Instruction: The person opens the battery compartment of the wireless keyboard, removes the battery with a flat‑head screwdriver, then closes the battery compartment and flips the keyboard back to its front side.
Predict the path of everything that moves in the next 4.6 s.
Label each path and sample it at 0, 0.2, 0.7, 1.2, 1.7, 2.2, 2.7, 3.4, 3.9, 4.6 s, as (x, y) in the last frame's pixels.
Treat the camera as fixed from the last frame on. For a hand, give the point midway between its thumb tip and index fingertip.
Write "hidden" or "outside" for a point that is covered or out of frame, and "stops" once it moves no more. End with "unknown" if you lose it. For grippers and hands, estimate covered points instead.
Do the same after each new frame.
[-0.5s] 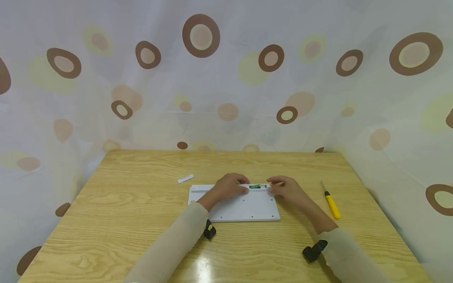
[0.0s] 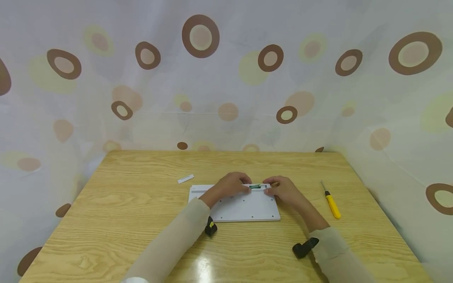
green battery: (255, 187) (256, 186) (257, 186) (257, 185) (256, 179) (254, 180) (252, 179) (236, 173) (230, 172) (229, 174)
left hand: (256, 185) (259, 185) (261, 185) (261, 184) (260, 179) (258, 180) (255, 179) (240, 174) (234, 172) (233, 174)

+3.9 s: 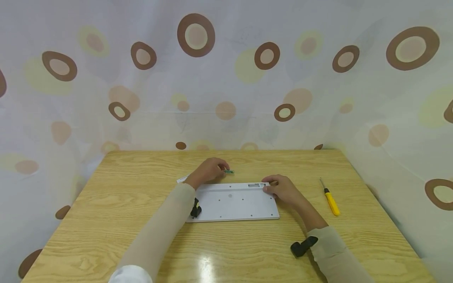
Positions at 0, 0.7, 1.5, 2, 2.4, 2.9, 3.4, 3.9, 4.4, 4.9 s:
white battery cover: (182, 179) (182, 179) (182, 179) (182, 179) (185, 178) (185, 178) (189, 176) (209, 171) (240, 176) (258, 183)
left hand: (233, 171) (231, 173) (227, 171) (209, 167) (195, 172) (192, 176) (196, 173) (216, 169) (245, 173) (261, 179)

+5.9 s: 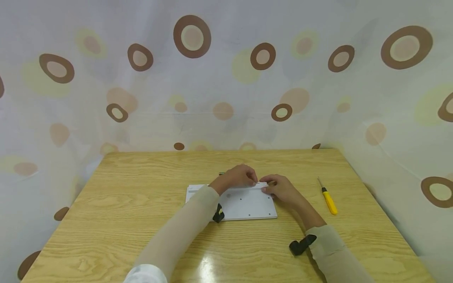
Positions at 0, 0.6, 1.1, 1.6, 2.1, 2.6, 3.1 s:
white wireless keyboard: (230, 202) (230, 202) (230, 202) (230, 202) (231, 200) (238, 187) (254, 178)
left hand: (259, 182) (260, 182) (265, 182) (271, 184) (271, 181) (272, 153) (269, 135)
right hand: (265, 183) (265, 183) (273, 185) (277, 206) (277, 205) (286, 176) (287, 160)

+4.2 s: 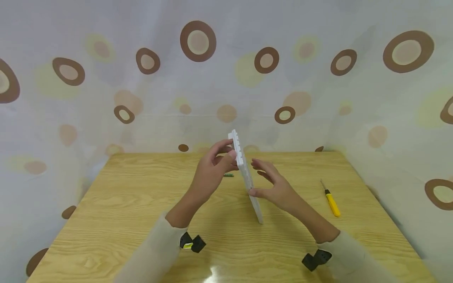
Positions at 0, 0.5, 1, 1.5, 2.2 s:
white wireless keyboard: (247, 178) (226, 184) (222, 190) (225, 200) (228, 198)
left hand: (240, 146) (205, 163) (192, 178) (190, 200) (194, 199)
right hand: (255, 173) (250, 192) (252, 195) stops

